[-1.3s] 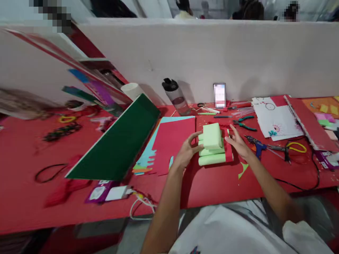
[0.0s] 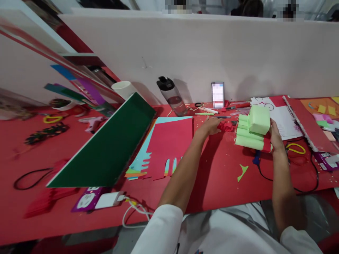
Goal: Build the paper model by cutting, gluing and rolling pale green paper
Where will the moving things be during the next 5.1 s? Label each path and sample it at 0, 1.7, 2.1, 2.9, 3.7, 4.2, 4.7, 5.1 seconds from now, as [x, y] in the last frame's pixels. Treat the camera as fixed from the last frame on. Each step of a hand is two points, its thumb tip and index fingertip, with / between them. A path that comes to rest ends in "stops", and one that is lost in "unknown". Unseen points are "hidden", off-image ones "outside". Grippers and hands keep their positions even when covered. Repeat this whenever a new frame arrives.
pale green paper tank model: [254, 128] [245, 132] [243, 135] [239, 135] [237, 137] [232, 137] [229, 136] [216, 130]
red pleated paper track: [227, 126] [215, 138] [212, 140] [216, 142] [219, 142] [215, 141] [215, 142] [204, 136]
left hand: [219, 130]/[224, 120] [213, 139]/[219, 129] [221, 144]/[220, 127] [225, 161]/[215, 130] [219, 141]/[215, 131] [210, 134]/[212, 122] [216, 134]/[210, 122] [206, 131]/[200, 123]
right hand: [265, 122]/[265, 117] [253, 126]/[249, 119] [253, 128]/[248, 122] [249, 125]/[247, 119] [247, 127]/[246, 118] [242, 128]/[242, 119] [239, 128]/[240, 119] [229, 134]/[233, 121]

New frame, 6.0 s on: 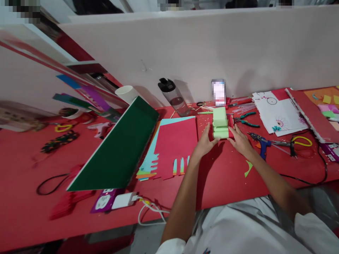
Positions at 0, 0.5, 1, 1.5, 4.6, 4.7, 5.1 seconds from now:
pale green paper tank model: [220, 123] [219, 117] stops
red pleated paper track: [210, 127] [209, 118] [209, 117] [209, 121] stops
left hand: [220, 136]/[210, 121] [217, 132]/[213, 118] [211, 131]/[212, 119] [181, 136]/[164, 132] [210, 136]/[210, 133] [229, 143]/[230, 142] [279, 150]/[277, 151]
right hand: [229, 138]/[227, 126] [229, 131]/[226, 120] [233, 131]/[226, 118] [224, 136]/[214, 132] [244, 148]/[242, 137] [249, 145]/[245, 136] [285, 150]/[288, 143]

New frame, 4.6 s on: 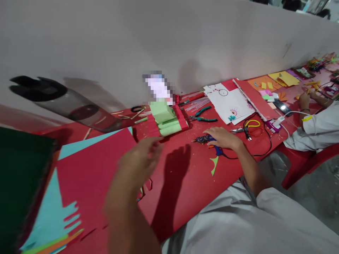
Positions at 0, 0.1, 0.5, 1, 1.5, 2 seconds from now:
red board with white edge: [255, 99] [255, 99] [255, 99] [255, 99] [252, 95] [258, 91]
left hand: [158, 147]/[159, 142] [187, 146]/[188, 145] [237, 137]/[236, 138] [239, 133]/[244, 131] [241, 134]/[243, 131] [245, 127]/[248, 124]
right hand: [208, 145]/[202, 135] [211, 141]/[205, 133] [243, 134]/[245, 128] [243, 133]/[246, 130] [253, 114]/[253, 110] [272, 101]/[269, 95]

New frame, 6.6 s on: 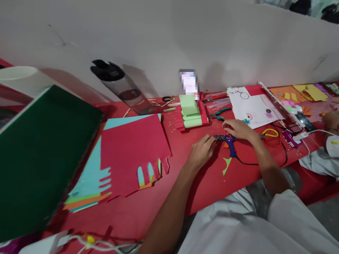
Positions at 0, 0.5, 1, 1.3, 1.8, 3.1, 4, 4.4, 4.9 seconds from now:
red paper sheet with cutouts: [134, 153] [134, 153] [134, 153] [134, 153] [134, 153] [198, 157] [214, 166] stops
blue hot glue gun: [228, 141] [225, 140] [236, 137] [251, 107] stops
left hand: [214, 143]/[217, 141] [211, 149]/[212, 150] [211, 149]/[211, 150] [213, 150]/[213, 152] [192, 152]/[188, 145] [202, 189]/[211, 180] [181, 129]/[176, 116] unknown
right hand: [226, 129]/[223, 128] [223, 147]/[222, 135] [240, 141]/[234, 132] [251, 116]/[250, 104] [244, 111]/[242, 98] [211, 133]/[206, 129] [211, 107]/[205, 103] [207, 107]/[202, 104] [210, 105]/[203, 102]

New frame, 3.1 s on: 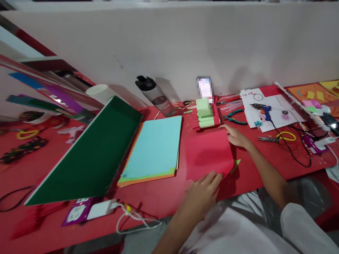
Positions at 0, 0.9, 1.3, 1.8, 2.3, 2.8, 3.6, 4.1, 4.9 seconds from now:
red paper sheet with cutouts: [209, 155] [221, 164] stops
dark blue pen: hidden hidden hidden hidden [224, 103] [219, 121] [215, 139] [212, 136] [227, 118]
left hand: [211, 186]/[221, 179] [196, 129]/[192, 117] unknown
right hand: [222, 134]/[218, 130] [224, 109]/[219, 106] [221, 109]/[216, 106] [223, 108]/[217, 105] [238, 103]/[234, 98] [223, 117]/[227, 115] [217, 142]/[213, 143] [216, 141]/[217, 141] [226, 121]/[223, 126]

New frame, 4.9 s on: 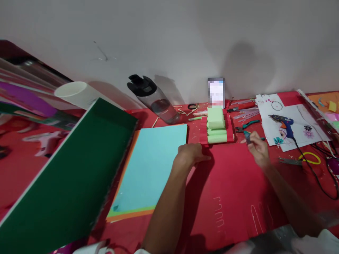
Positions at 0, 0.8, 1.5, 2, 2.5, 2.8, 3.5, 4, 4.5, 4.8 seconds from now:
dark blue pen: [249, 137] [234, 149] [224, 154] [229, 155] [227, 155] [227, 155] [226, 159] [230, 154] [226, 155] [224, 156]
left hand: [210, 159]/[198, 165] [249, 201]/[243, 194] [262, 199]/[256, 200] [262, 201]/[257, 201] [261, 200]/[256, 202] [261, 200]/[256, 202] [261, 200]/[255, 201] [263, 201]/[258, 199] [263, 200]/[257, 199] [247, 190]/[246, 189]
right hand: [248, 143]/[241, 144] [225, 153]/[224, 153] [216, 156]/[213, 153] [222, 156]/[222, 156] [220, 157]/[221, 157] [221, 157]/[221, 157] [218, 163]/[218, 162] [223, 155]/[225, 156] [219, 157]/[219, 157] [217, 158]/[216, 157]

